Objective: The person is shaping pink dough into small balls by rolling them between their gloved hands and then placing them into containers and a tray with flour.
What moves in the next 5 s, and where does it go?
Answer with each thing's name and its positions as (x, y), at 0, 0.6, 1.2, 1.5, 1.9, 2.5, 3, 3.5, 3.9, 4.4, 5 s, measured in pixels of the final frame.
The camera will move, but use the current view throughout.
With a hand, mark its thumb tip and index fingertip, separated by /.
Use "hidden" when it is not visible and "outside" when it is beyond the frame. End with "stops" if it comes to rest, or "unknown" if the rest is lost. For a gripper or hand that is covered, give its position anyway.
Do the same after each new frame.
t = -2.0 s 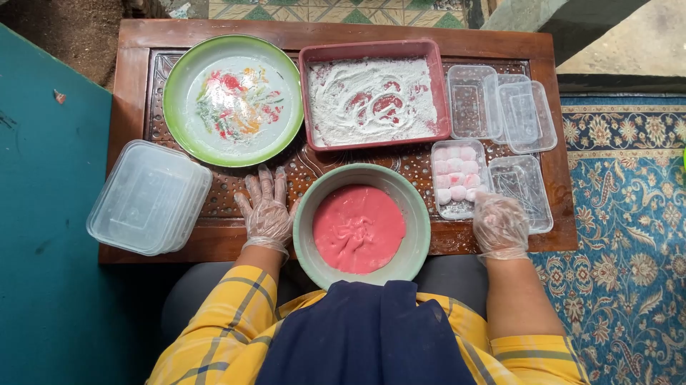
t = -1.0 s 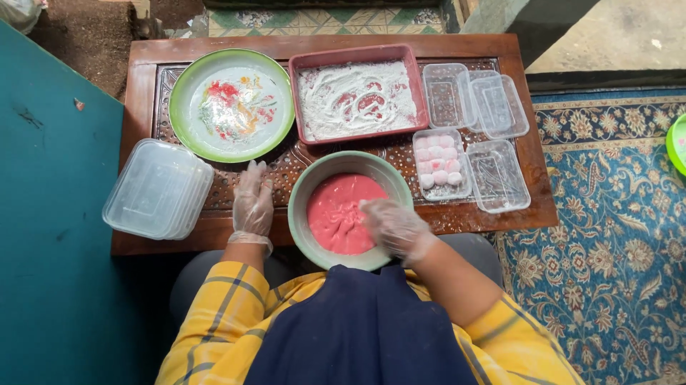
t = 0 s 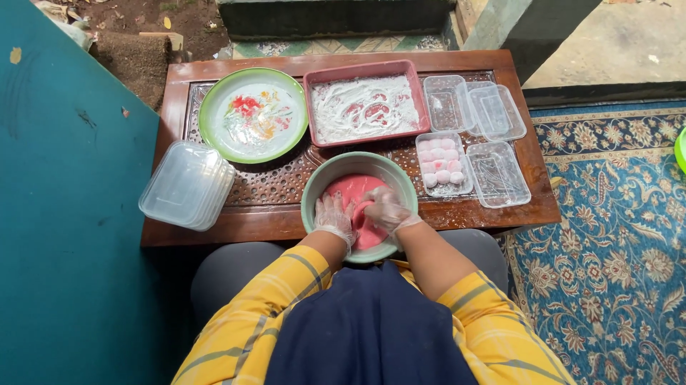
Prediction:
small piece of pink dough: (362, 211) (446, 151) (396, 186) (398, 190) (443, 166) (355, 194) (375, 206) (358, 217) (362, 213) (383, 205) (372, 223)
left hand: (359, 234)/(352, 202) (368, 229)/(354, 202) (398, 182)/(396, 176) (382, 211)/(381, 218) (364, 220)/(361, 195) (363, 195)/(363, 194) (355, 206)/(359, 211) (357, 206)/(361, 210) (365, 217)/(365, 222) (345, 205)/(359, 210) (361, 223)/(364, 227)
right hand: (361, 210)/(351, 209) (450, 162)/(453, 133) (402, 182)/(403, 174) (399, 187)/(404, 178) (451, 181)/(456, 161) (409, 198)/(430, 167) (394, 204)/(390, 197) (353, 225)/(349, 195) (363, 223)/(368, 228) (425, 194)/(417, 188) (379, 233)/(370, 220)

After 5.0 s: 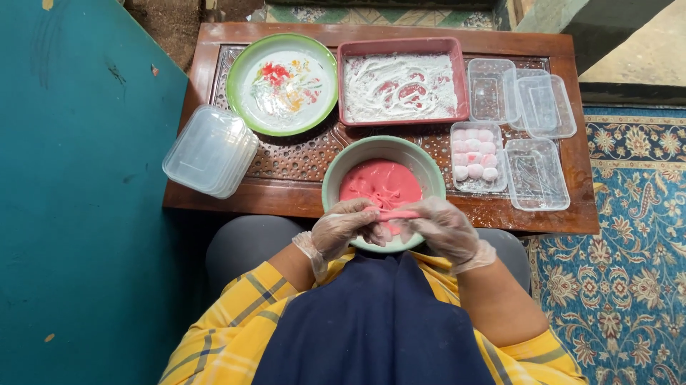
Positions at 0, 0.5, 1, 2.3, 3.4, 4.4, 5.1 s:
small piece of pink dough: (394, 214) (385, 211) (397, 214) (410, 200) (400, 204) (412, 200) (447, 186)
left hand: (382, 213)/(385, 217) (391, 204)/(402, 215) (377, 211)/(378, 215) (364, 202)/(373, 207) (369, 212)/(380, 207) (366, 198)/(392, 204) (333, 185)/(381, 182)
right hand: (400, 225)/(392, 210) (379, 215)/(374, 183) (406, 224)/(399, 210) (448, 198)/(446, 181) (437, 196)/(436, 189) (418, 205)/(409, 192) (452, 190)/(453, 169)

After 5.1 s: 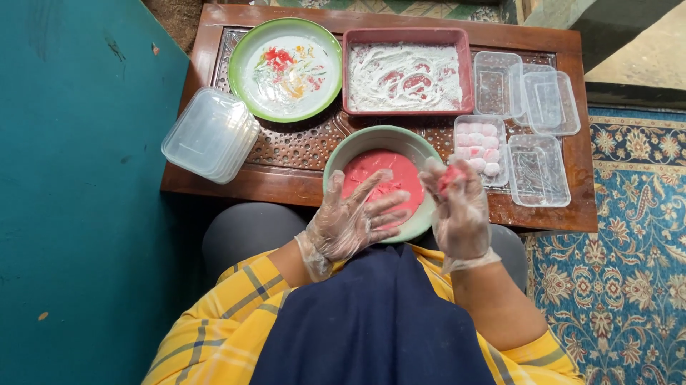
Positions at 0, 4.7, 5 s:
small piece of pink dough: (451, 176) hidden (389, 201)
left hand: (335, 173)/(384, 171) (351, 141)/(398, 122) (394, 199)/(395, 173)
right hand: (457, 181)/(458, 160) (350, 240)/(347, 182) (383, 179)/(381, 117)

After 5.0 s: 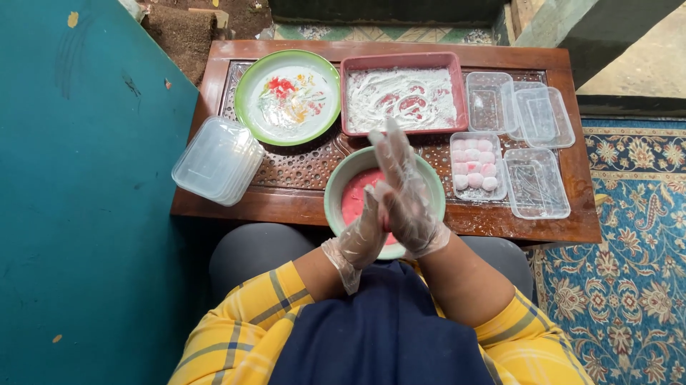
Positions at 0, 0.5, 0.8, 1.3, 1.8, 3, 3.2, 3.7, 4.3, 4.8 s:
small piece of pink dough: (385, 217) (405, 197) (372, 217) hidden hidden hidden hidden hidden (389, 194) (388, 114)
left hand: (391, 215)/(391, 191) (337, 176)/(351, 143) (338, 168)/(384, 158) (328, 175)/(375, 165) (344, 171)/(388, 156) (346, 180)/(377, 154) (350, 187)/(373, 153) (333, 215)/(331, 169) (325, 144)/(315, 118) (331, 184)/(311, 159)
right hand: (377, 196)/(372, 140) (403, 177)/(395, 163) (384, 203)/(368, 161) (354, 180)/(381, 165) (375, 207)/(378, 169) (367, 233)/(358, 191) (354, 201)/(352, 145) (359, 197)/(356, 145) (380, 174)/(370, 171) (385, 88)/(398, 96)

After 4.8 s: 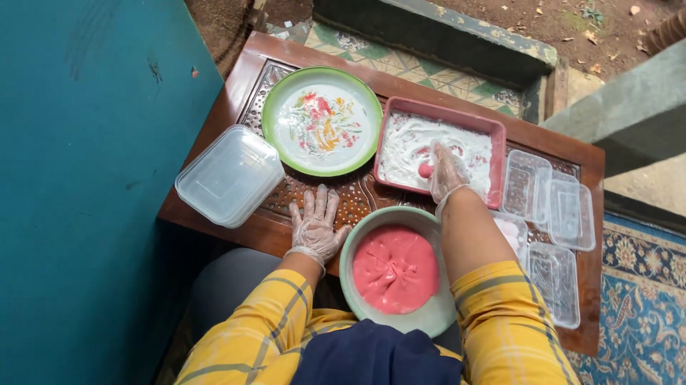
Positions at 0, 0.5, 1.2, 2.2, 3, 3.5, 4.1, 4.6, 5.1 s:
small piece of pink dough: (426, 170) (418, 176) hidden hidden (422, 162) (427, 169) (444, 173) (436, 176) (425, 172)
right hand: (434, 146)/(440, 154) (420, 166)/(422, 166) (408, 188)/(406, 170) (399, 187)/(399, 164) (412, 169)/(424, 147) (418, 173)/(429, 152) (469, 161)/(470, 157) (428, 174)/(445, 170) (448, 168)/(451, 165)

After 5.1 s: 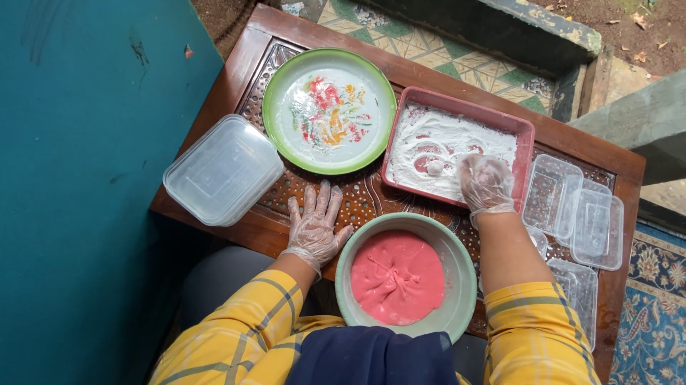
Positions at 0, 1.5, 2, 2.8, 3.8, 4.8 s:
small piece of pink dough: (434, 168) (524, 295) (503, 293) (495, 282) (485, 287) (485, 287)
right hand: (460, 165)/(464, 162) (528, 297)/(531, 290) (504, 287)/(509, 283) (487, 286)/(488, 286) (481, 295)/(496, 284) (485, 299)/(488, 293)

